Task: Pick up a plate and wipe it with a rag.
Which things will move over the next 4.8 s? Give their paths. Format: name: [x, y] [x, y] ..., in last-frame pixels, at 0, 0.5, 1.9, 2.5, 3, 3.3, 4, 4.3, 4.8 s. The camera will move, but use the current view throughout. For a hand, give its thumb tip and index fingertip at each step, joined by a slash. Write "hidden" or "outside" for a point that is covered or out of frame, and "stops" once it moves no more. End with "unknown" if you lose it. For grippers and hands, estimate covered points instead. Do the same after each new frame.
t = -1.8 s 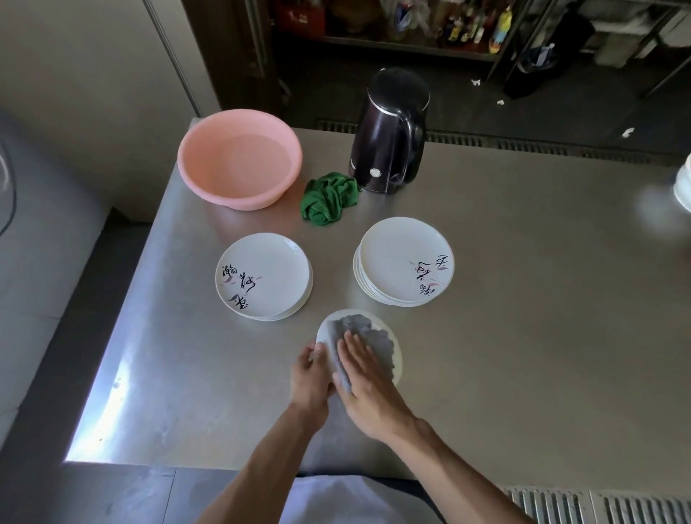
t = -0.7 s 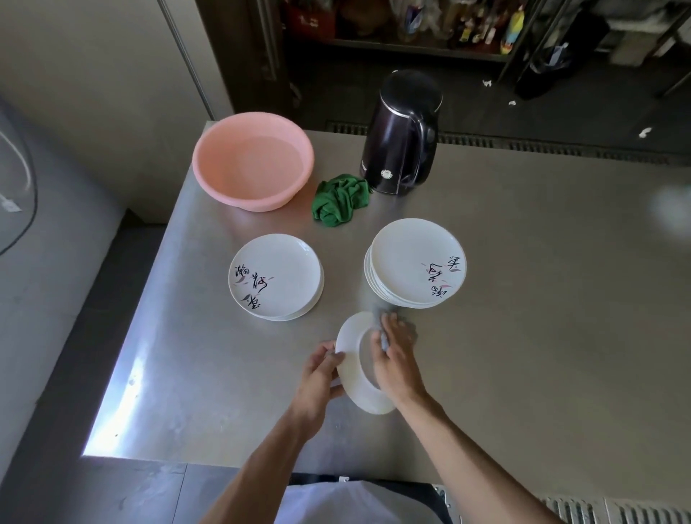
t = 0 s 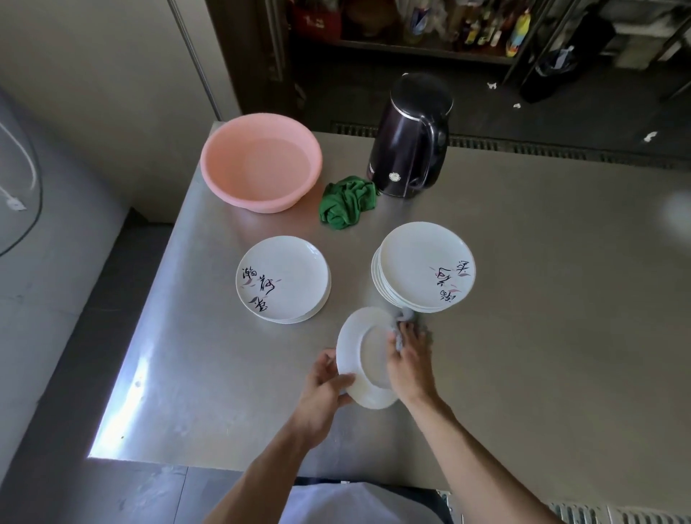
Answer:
white plate with calligraphy: [371, 358] [381, 374] [370, 379] [373, 363] [369, 365] [361, 350] [372, 362] [369, 368] [355, 337]
gray rag: [409, 326] [368, 332] [398, 338] [353, 331] [369, 328] [390, 326] [382, 322] [362, 330] [372, 339]
left hand: [355, 377]/[353, 362] [364, 373]/[370, 352] [352, 367]/[357, 353] [358, 358]/[366, 346] [357, 362]/[362, 352] [350, 361]/[352, 351] [361, 361]/[367, 345] [355, 357]/[362, 343] [346, 329]/[355, 326]
right hand: [395, 334]/[397, 322] [359, 358]/[357, 331] [381, 346]/[390, 322] [349, 357]/[357, 322] [359, 359]/[365, 321] [378, 334]/[387, 313] [373, 331]/[374, 306] [353, 343]/[346, 319] [367, 363]/[375, 331]

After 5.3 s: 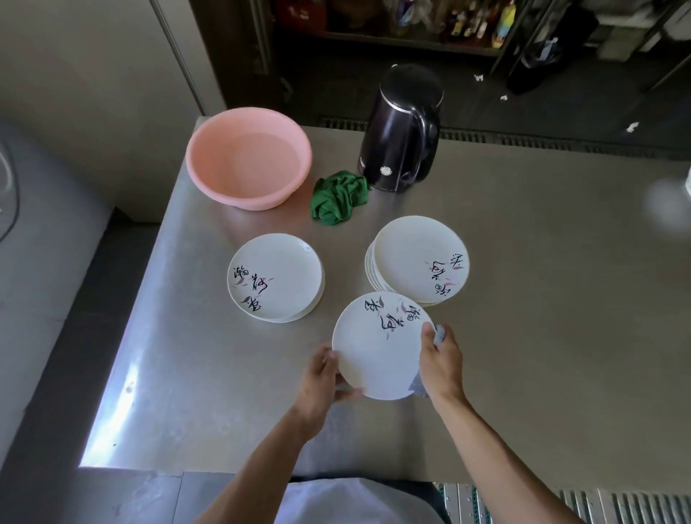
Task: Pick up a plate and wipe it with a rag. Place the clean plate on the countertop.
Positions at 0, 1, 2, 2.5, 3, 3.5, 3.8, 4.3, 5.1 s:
white plate with calligraphy: [383, 346] [360, 351] [314, 305] [398, 260] [418, 256] [424, 260] stops
gray rag: [425, 373] [399, 347] [401, 354] [397, 351] [399, 353] [383, 343] [344, 301] [323, 299] [317, 321]
left hand: [335, 352]/[346, 350] [318, 355]/[330, 343] [261, 312]/[272, 298] [352, 268]/[360, 263] [380, 270]/[381, 252] [376, 283]/[355, 257] [248, 280]/[231, 264] [233, 288]/[241, 268] [233, 305]/[230, 286]
right hand: [428, 324]/[428, 342] [369, 368]/[378, 337] [412, 339]/[413, 363] [407, 335]/[398, 352] [408, 330]/[399, 350] [397, 313]/[383, 316] [354, 278]/[339, 286] [322, 278]/[315, 277] [319, 287]/[312, 292]

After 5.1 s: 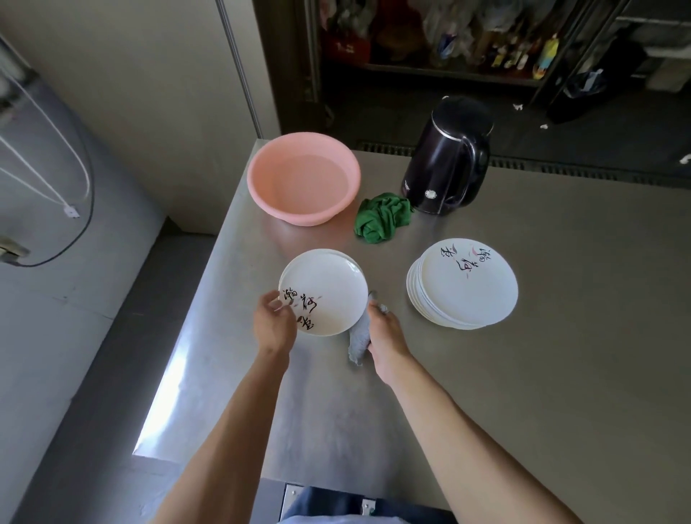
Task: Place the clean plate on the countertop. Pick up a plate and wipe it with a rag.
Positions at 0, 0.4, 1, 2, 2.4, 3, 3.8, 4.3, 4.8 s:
white plate with calligraphy: [323, 292] [328, 290] [415, 387] [426, 397] [423, 393] [419, 377] [419, 385] [415, 394] [407, 388]
gray rag: [361, 335] [362, 333] [421, 355] [402, 365] [401, 366] [436, 356] [410, 355] [398, 368] [426, 359]
left hand: [283, 313]/[281, 294] [297, 305]/[301, 306] [372, 369]/[389, 360] [383, 394]/[398, 378] [383, 387]/[396, 374] [387, 382]/[400, 356] [386, 386]/[401, 366] [386, 379]/[373, 382] [371, 386]/[388, 366]
right hand: [365, 302]/[357, 306] [370, 298]/[362, 303] [390, 365]/[396, 344] [383, 379]/[385, 355] [386, 386]/[385, 360] [406, 361]/[411, 346] [391, 363]/[394, 348] [388, 382]/[381, 361] [404, 375]/[405, 356]

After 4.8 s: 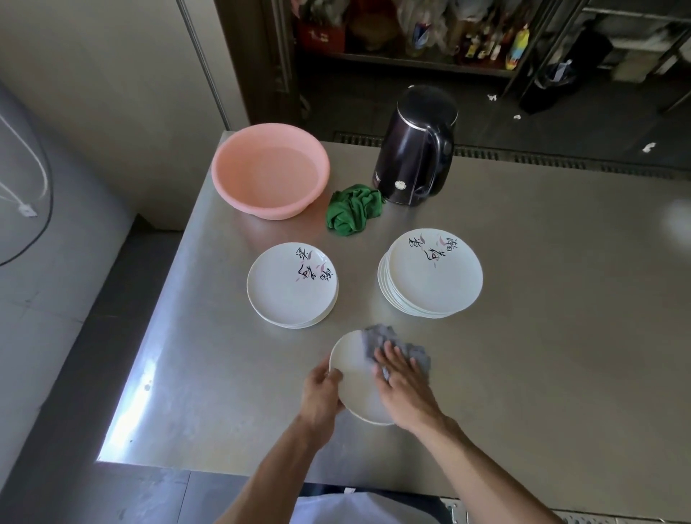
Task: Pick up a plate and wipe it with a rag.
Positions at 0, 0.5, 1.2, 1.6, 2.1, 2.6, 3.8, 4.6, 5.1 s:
white plate with calligraphy: [375, 377] [377, 382] [376, 370] [372, 362] [365, 359] [370, 349] [388, 366] [378, 378] [373, 366]
gray rag: [396, 348] [393, 352] [401, 345] [400, 341] [392, 353] [409, 350] [366, 340] [364, 343] [397, 337]
left hand: [342, 377]/[358, 357] [344, 380]/[349, 358] [345, 378]/[354, 347] [341, 385]/[353, 357] [331, 357]/[327, 332] [337, 338]/[331, 323] [369, 360]/[374, 347] [360, 365]/[369, 355] [359, 368]/[355, 364]
right hand: [375, 365]/[377, 346] [369, 366]/[377, 346] [373, 361]/[384, 340] [378, 353]/[387, 337] [373, 374]/[380, 350] [392, 346]/[387, 343] [360, 368]/[358, 335] [362, 362]/[358, 335] [390, 343]/[395, 324]

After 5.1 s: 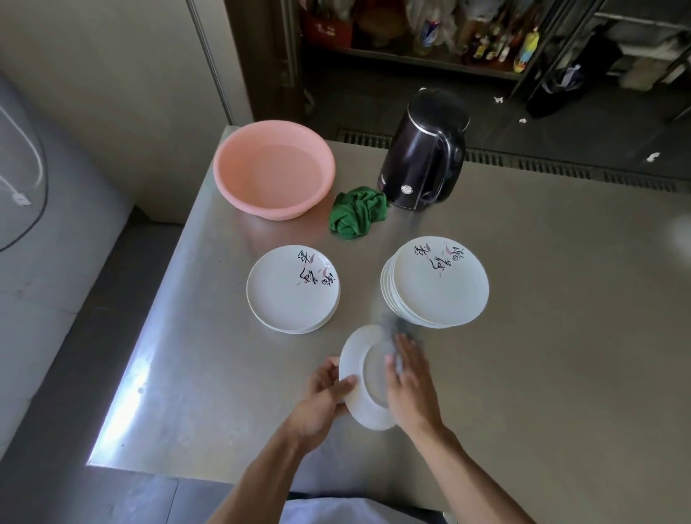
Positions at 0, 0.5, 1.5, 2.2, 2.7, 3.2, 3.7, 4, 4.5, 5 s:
white plate with calligraphy: [374, 377] [371, 378] [375, 390] [371, 393] [366, 393] [354, 368] [388, 393] [391, 382] [330, 315] [414, 274]
gray rag: [398, 348] [395, 346] [356, 355] [365, 345] [357, 343] [372, 367] [437, 365] [414, 360] [403, 381] [401, 381]
left hand: [360, 380]/[355, 374] [359, 382]/[363, 366] [357, 379]/[363, 372] [356, 379]/[360, 368] [362, 376]/[368, 362] [347, 350]/[362, 352] [343, 370]/[354, 375] [350, 357]/[369, 352] [280, 300]/[296, 287] [372, 276]/[383, 264]
right hand: [391, 354]/[397, 333] [381, 361]/[389, 335] [351, 391]/[346, 359] [360, 367]/[361, 339] [363, 373]/[360, 343] [368, 399]/[375, 356] [436, 358]/[424, 368] [377, 383]/[387, 353] [409, 370]/[395, 377] [411, 360]/[393, 369]

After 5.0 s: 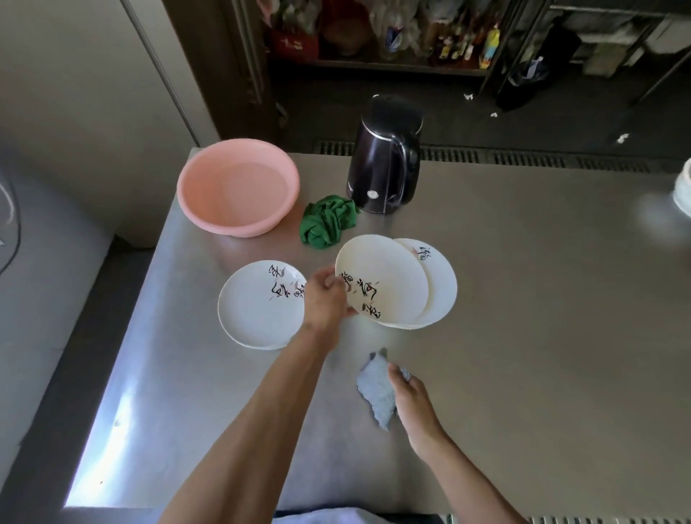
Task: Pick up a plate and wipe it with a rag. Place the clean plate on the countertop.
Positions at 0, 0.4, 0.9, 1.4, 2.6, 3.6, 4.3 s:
white plate with calligraphy: [381, 279] [399, 276] [412, 279] stops
white plate with calligraphy: [265, 304] [265, 304] [265, 304] [261, 301] [365, 394] [359, 402] [364, 405]
gray rag: [378, 387] [379, 389] [348, 354] [313, 313] [378, 381] [385, 362] [343, 375]
left hand: [338, 284]/[348, 271] [361, 295]/[371, 269] [333, 307]/[328, 283] [224, 311]/[232, 314] [320, 372]/[338, 359] [320, 399]/[326, 376] [332, 404]/[331, 391]
right hand: [385, 365]/[370, 375] [388, 368]/[372, 376] [365, 331]/[351, 333] [311, 300]/[302, 297] [363, 418]/[366, 382] [357, 376]/[367, 353] [340, 393]/[335, 371]

